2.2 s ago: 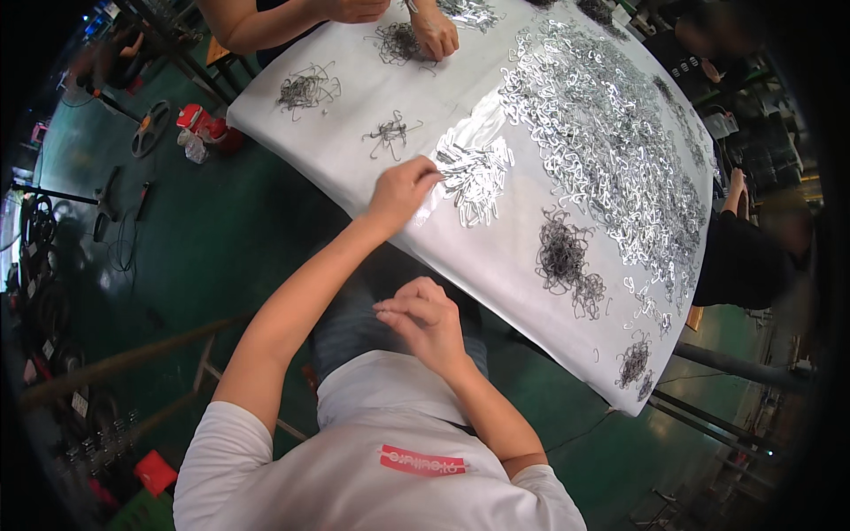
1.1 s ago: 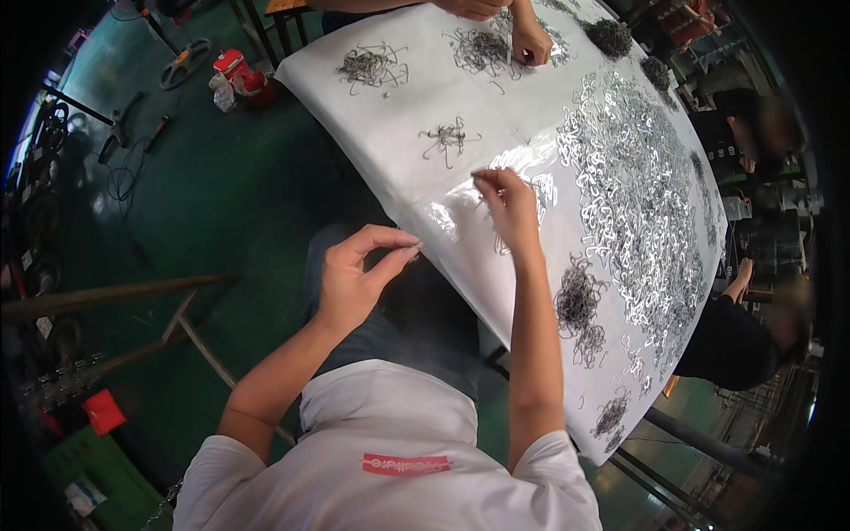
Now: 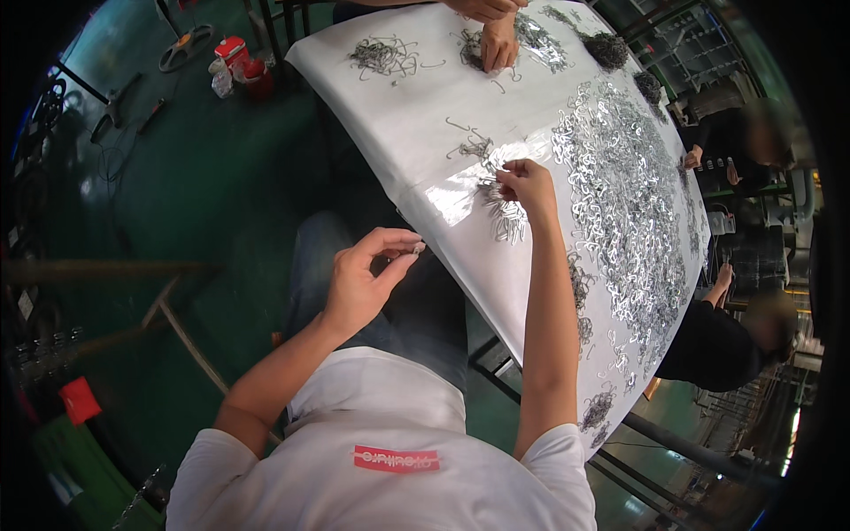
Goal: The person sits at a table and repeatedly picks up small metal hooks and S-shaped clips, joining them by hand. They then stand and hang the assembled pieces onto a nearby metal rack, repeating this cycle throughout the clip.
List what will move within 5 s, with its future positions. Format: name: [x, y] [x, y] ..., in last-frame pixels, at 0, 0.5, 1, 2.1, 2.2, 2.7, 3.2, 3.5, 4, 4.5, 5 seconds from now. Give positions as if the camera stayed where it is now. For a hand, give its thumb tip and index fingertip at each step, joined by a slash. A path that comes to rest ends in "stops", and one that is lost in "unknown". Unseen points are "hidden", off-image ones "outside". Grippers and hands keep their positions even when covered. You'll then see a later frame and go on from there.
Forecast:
chain of linked metal hooks and clips: [414, 250] [424, 256] [430, 267] [460, 290] [456, 287] [456, 291] [450, 283] [455, 275] [460, 268] [453, 291] [470, 287]
flat silver S-shaped clip: hidden hidden hidden hidden hidden hidden [476, 192] [472, 262] hidden hidden hidden
left hand: [409, 258]/[414, 238] [418, 262]/[423, 244] [425, 269]/[429, 247] [480, 180]/[478, 175] [479, 181]/[478, 175] [470, 173]/[475, 169] [470, 198]/[470, 190] [469, 258]/[472, 249] [450, 272]/[457, 260] [440, 279]/[450, 272] [456, 290]/[464, 278]
right hand: [496, 171]/[501, 168] [498, 157]/[499, 155] [448, 269]/[449, 268] [467, 301]/[473, 299] [467, 299]/[472, 297] [460, 292]/[465, 290] [455, 280]/[459, 278] [457, 278]/[463, 274] [505, 257]/[507, 251] [530, 226]/[532, 224] [490, 288]/[483, 284]

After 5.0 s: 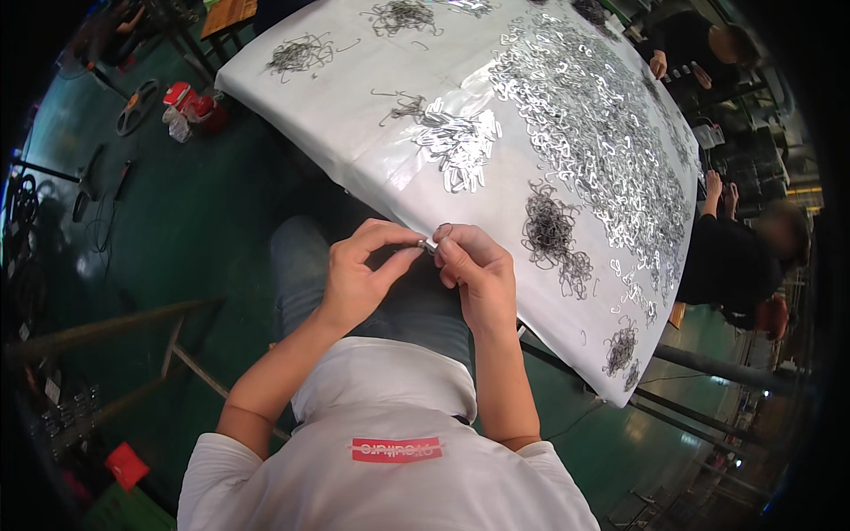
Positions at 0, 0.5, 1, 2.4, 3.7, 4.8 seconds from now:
chain of linked metal hooks and clips: [424, 244] [427, 245] [427, 246] [399, 232] [415, 243] [412, 238]
left hand: [413, 252]/[416, 237] [412, 232]/[418, 209] [421, 139]/[422, 132] [394, 240]/[394, 228] [405, 160]/[409, 148] [407, 225]/[409, 216]
right hand: [444, 239]/[437, 238] [436, 247]/[445, 245] [432, 249]/[441, 246] [385, 93]/[390, 90] [429, 245]/[436, 243] [411, 242]/[417, 239]

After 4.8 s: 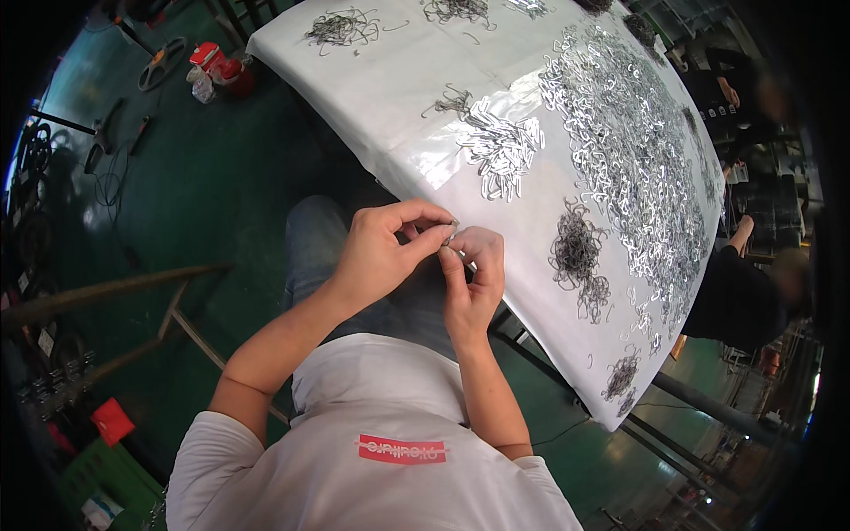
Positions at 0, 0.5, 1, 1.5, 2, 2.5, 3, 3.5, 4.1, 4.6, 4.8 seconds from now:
chain of linked metal hooks and clips: [445, 244] [426, 222] [425, 233] [421, 246] [420, 245] [424, 250] [442, 249] [447, 252] [436, 245] [431, 228] [428, 235]
small tangle of dark wire hooks: [453, 101] [453, 101] [453, 101] [423, 95] [414, 98] [423, 93] stops
left hand: [442, 231]/[445, 221] [413, 230]/[418, 217] [418, 238]/[421, 225] [415, 253]/[418, 240] [415, 249]/[417, 239] [426, 255]/[429, 242] [439, 254]/[447, 235] [466, 146]/[463, 141] [444, 224]/[446, 215] [421, 236]/[426, 225] [424, 242]/[426, 229]
right hand: [442, 248]/[449, 245] [445, 174]/[460, 149] [456, 93]/[458, 91] [435, 83]/[443, 80] [412, 89]/[416, 93] [472, 195]/[466, 198] [465, 242]/[467, 237] [456, 258]/[458, 256] [443, 245]/[448, 240] [479, 131]/[481, 128] [469, 91]/[476, 92]

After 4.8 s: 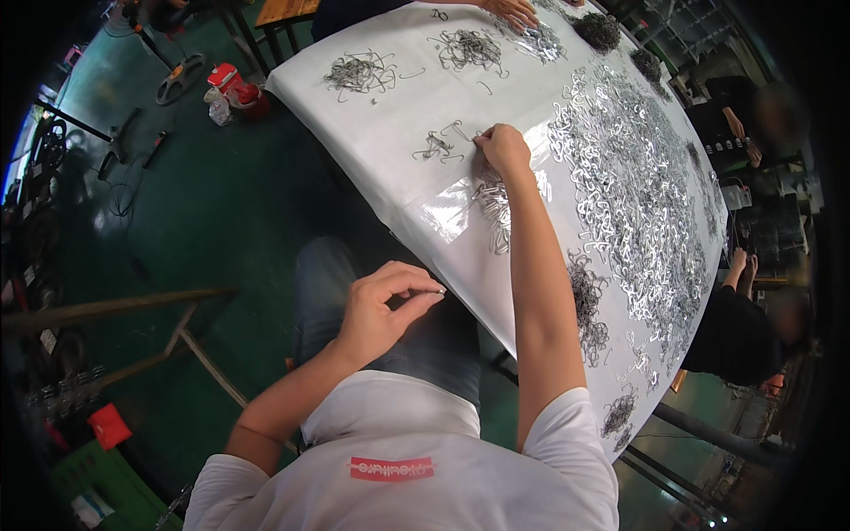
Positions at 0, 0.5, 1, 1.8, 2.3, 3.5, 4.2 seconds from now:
chain of linked metal hooks and clips: [438, 292] [429, 305] [451, 303] [455, 303] [452, 281] [439, 285] [430, 289]
dark wire hook: [475, 139] [482, 248] [460, 305] hidden hidden hidden hidden
dark wire hook: hidden hidden hidden hidden hidden [472, 138] [455, 262]
left hand: [434, 299]/[437, 287] [431, 307]/[436, 299] [440, 306]/[446, 293] [473, 187]/[476, 179] [448, 262]/[448, 253] [431, 292]/[432, 281] [422, 296]/[423, 287]
right hand: [480, 139]/[487, 140] [487, 249]/[483, 248] [466, 300]/[469, 298] [457, 306]/[466, 303] [449, 297]/[458, 294] [469, 142]/[476, 142] [458, 267]/[454, 267]

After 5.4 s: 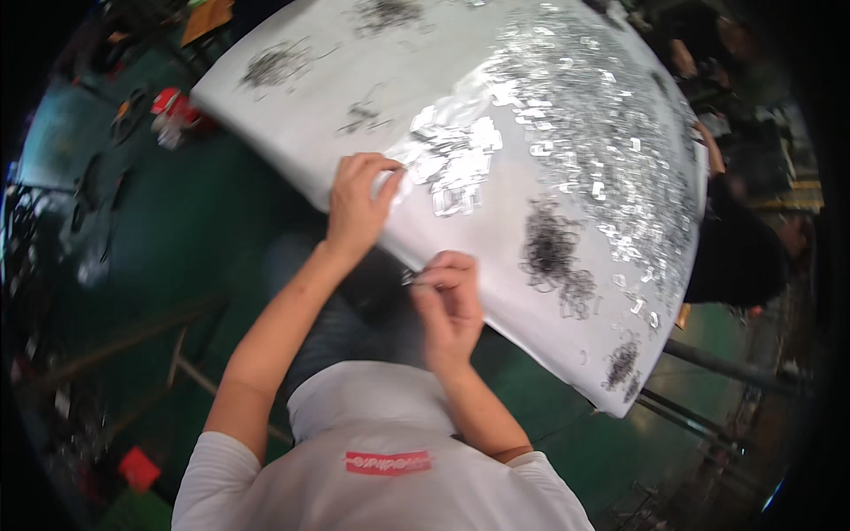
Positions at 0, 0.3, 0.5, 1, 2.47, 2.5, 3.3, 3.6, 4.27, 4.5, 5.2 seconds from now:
chain of linked metal hooks and clips: [408, 279] [394, 287] [391, 287] [374, 290] [362, 271] [362, 271] [375, 271] [388, 275] [393, 282] [393, 282] [374, 264]
flat silver S-shaped clip: hidden hidden hidden hidden hidden hidden hidden hidden hidden [403, 169] [384, 242]
left hand: [394, 180]/[393, 171] [412, 154]/[406, 147] [404, 158]/[404, 146] [368, 276]/[369, 265] [359, 278]/[356, 268] [360, 275]/[357, 265] [371, 276]/[372, 261] [376, 269]/[375, 248] [426, 167]/[422, 160] [399, 175]/[394, 169] [371, 240]/[379, 231]
right hand: [411, 287]/[417, 281] [397, 293]/[401, 287] [393, 298]/[397, 291] [378, 299]/[383, 292] [394, 95]/[395, 93] [396, 98]/[397, 95] [393, 272]/[393, 268] [394, 278]/[398, 274] [400, 290]/[405, 286] [396, 287]/[400, 283] [379, 267]/[385, 262]

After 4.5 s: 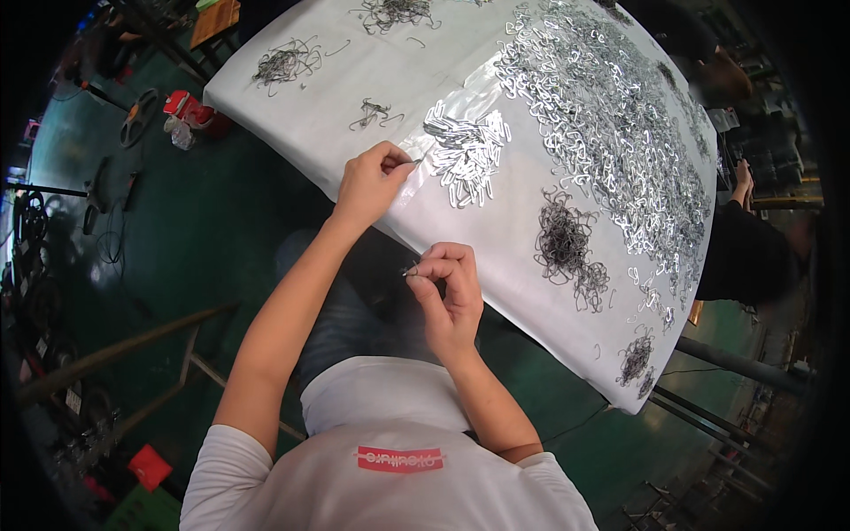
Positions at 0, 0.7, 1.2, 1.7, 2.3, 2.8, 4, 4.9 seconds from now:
chain of linked metal hooks and clips: [406, 272] [387, 254] [369, 234] [377, 258] [396, 261] [390, 275] [404, 243] [374, 243]
flat silver S-shaped clip: [416, 162] [397, 232] hidden hidden hidden hidden hidden hidden
left hand: [412, 167]/[407, 162] [384, 230]/[392, 221] [368, 247]/[370, 232] [372, 264]/[377, 248] [389, 271]/[390, 254] [384, 223]/[390, 208] [394, 233]/[398, 219] [369, 253]/[367, 238]
right hand: [410, 277]/[414, 273] [393, 257]/[399, 253] [408, 202]/[410, 193] [408, 129]/[407, 125] [409, 261]/[409, 258] [407, 271]/[415, 266] [402, 252]/[409, 246] [374, 117]/[393, 114]

